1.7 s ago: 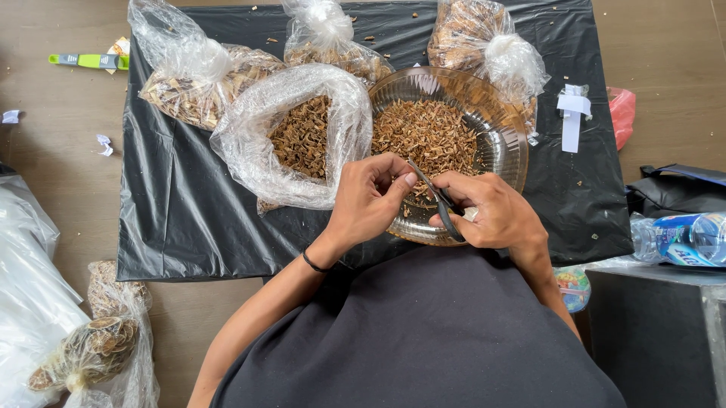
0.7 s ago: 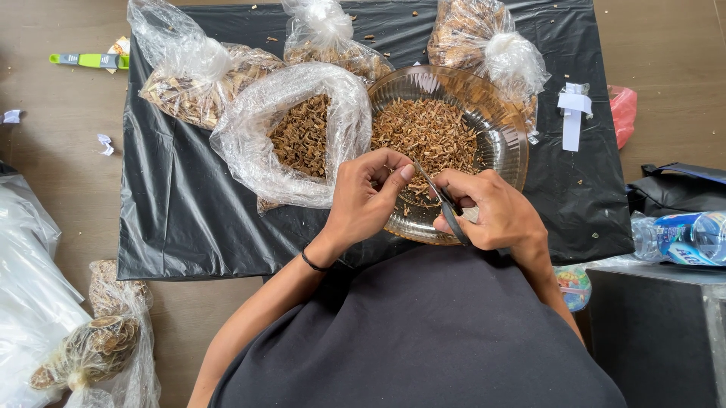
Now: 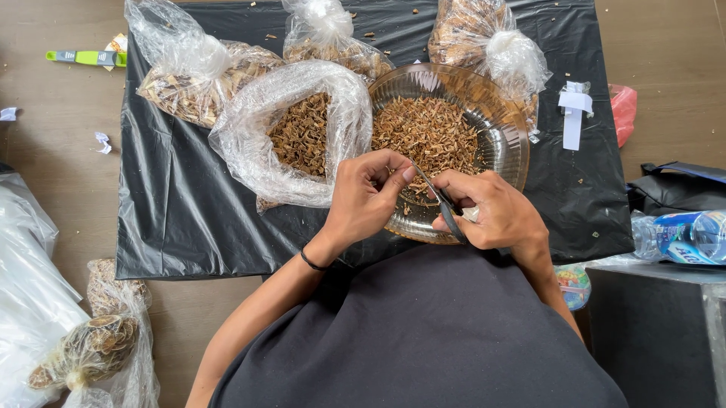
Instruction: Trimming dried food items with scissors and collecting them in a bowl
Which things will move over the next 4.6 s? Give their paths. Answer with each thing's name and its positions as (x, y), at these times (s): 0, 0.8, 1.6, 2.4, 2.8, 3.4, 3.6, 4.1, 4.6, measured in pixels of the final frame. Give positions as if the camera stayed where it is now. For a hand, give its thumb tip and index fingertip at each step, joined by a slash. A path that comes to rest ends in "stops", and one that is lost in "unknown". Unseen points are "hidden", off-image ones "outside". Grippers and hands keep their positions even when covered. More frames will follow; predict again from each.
black-handled scissors: (440, 198) (442, 196) (476, 184) (493, 170) (427, 140) (389, 115) (394, 117) (476, 125) (472, 142)
left hand: (414, 170)/(417, 179) (412, 171)/(417, 179) (347, 175)/(364, 170) (302, 178)/(303, 130) (302, 172)/(299, 148) (299, 162)/(309, 141) (301, 158)/(310, 136) (327, 167)/(313, 103) (322, 164)/(322, 144)
right hand: (432, 223)/(432, 201) (433, 219)/(435, 196) (451, 210)/(458, 177) (475, 186)/(481, 155) (439, 162)/(433, 127) (412, 119)/(414, 109) (417, 124)/(418, 111) (462, 149)/(476, 115) (461, 164)/(466, 134)

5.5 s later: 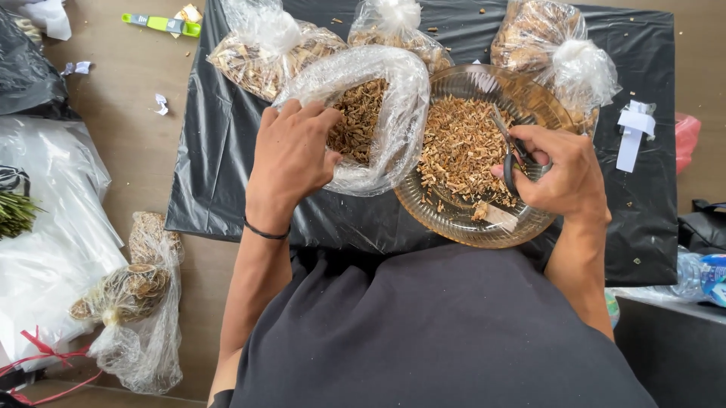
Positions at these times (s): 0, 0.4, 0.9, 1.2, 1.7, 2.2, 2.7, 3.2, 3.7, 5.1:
pinch of brown dried stalks: hidden hidden hidden hidden hidden hidden hidden hidden (342, 133) (474, 159)
left hand: (333, 152)/(331, 123) (330, 139)/(317, 141) (327, 153)/(329, 139) (316, 155)/(327, 154) (329, 136)/(344, 117) (359, 133)/(363, 115) (346, 139)/(353, 128) (341, 136)/(343, 143) (336, 134)/(340, 142) (467, 163)/(473, 170)

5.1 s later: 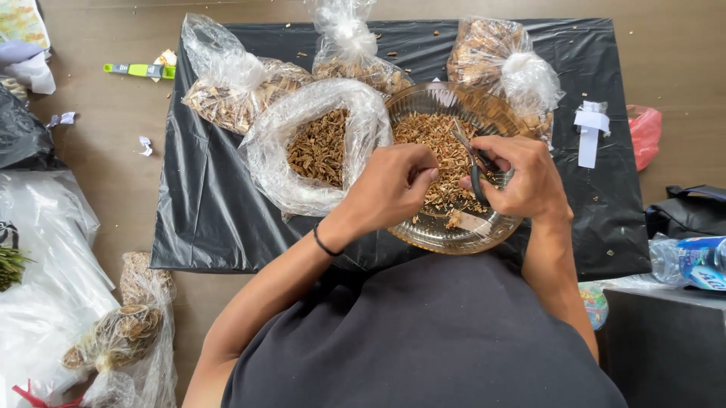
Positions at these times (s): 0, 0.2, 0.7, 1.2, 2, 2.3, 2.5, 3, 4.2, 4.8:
black-handled scissors: (472, 155) (474, 156) (478, 158) (474, 170) (466, 170) (468, 171) (466, 171) (466, 169) (466, 174) (466, 176)
pinch of brown dried stalks: (434, 168) (430, 153) (435, 153) (428, 144) (429, 141) (426, 139) (427, 140) (432, 144) (436, 152) (437, 156)
left hand: (428, 172)/(435, 179) (425, 158)/(430, 162) (435, 152)/(440, 161) (426, 143)/(432, 148) (424, 139)/(429, 144) (419, 135)/(422, 138) (422, 136)/(425, 139) (426, 147)/(430, 150) (437, 154)/(436, 167) (436, 159)/(438, 174)
right hand: (466, 180)/(468, 149) (470, 180)/(470, 149) (464, 183)/(473, 151) (465, 195)/(473, 168) (482, 191)/(465, 163) (472, 191)/(460, 163) (479, 191)/(461, 158) (467, 191)/(465, 161) (470, 196)/(463, 165) (464, 200)/(464, 170)

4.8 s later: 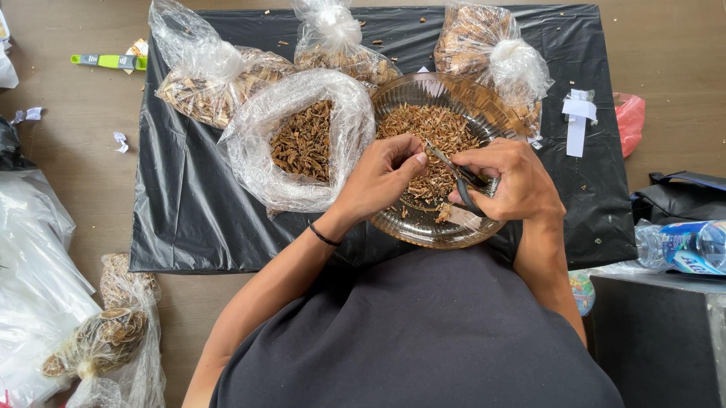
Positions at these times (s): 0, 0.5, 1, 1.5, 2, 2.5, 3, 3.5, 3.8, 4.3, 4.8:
black-handled scissors: (456, 171) (454, 169) (452, 173) (455, 179) (457, 182) (456, 183) (454, 179) (458, 185) (455, 186) (454, 187) (451, 181)
right hand: (454, 195)/(454, 164) (455, 193)/(453, 168) (463, 195)/(449, 170) (454, 200)/(447, 179) (451, 203)/(452, 191) (452, 202)/(452, 192) (451, 199)/(450, 188) (451, 205)/(449, 190) (448, 206)/(447, 194) (449, 207)/(447, 193) (448, 199)/(444, 185)

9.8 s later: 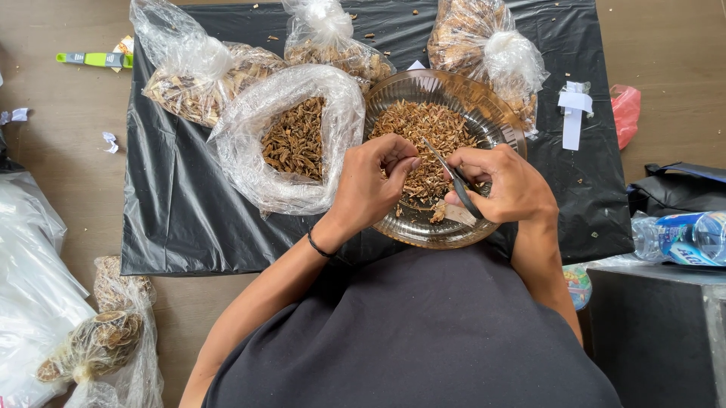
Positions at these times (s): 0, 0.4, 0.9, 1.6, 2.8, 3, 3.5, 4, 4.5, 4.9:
black-handled scissors: (453, 175) (450, 179) (454, 174) (468, 190) (441, 166) (444, 164) (440, 156) stops
pinch of brown dried stalks: (419, 156) (423, 160) (421, 156) (426, 202) (396, 125) (408, 126) (409, 127) stops
left hand: (412, 159)/(420, 160) (415, 163)/(422, 164) (414, 161)/(421, 160) (422, 207)/(423, 203) (391, 130)/(396, 130) (400, 129)/(407, 128) (400, 133)/(410, 132) (402, 134)/(409, 132) (400, 134)/(405, 135) (397, 134)/(404, 138)
right hand: (447, 197)/(449, 182) (446, 200)/(448, 185) (450, 196)/(449, 181) (457, 202)/(455, 190) (427, 183)/(438, 162) (428, 181)/(437, 163) (433, 182)/(440, 164) (430, 182)/(432, 165) stops

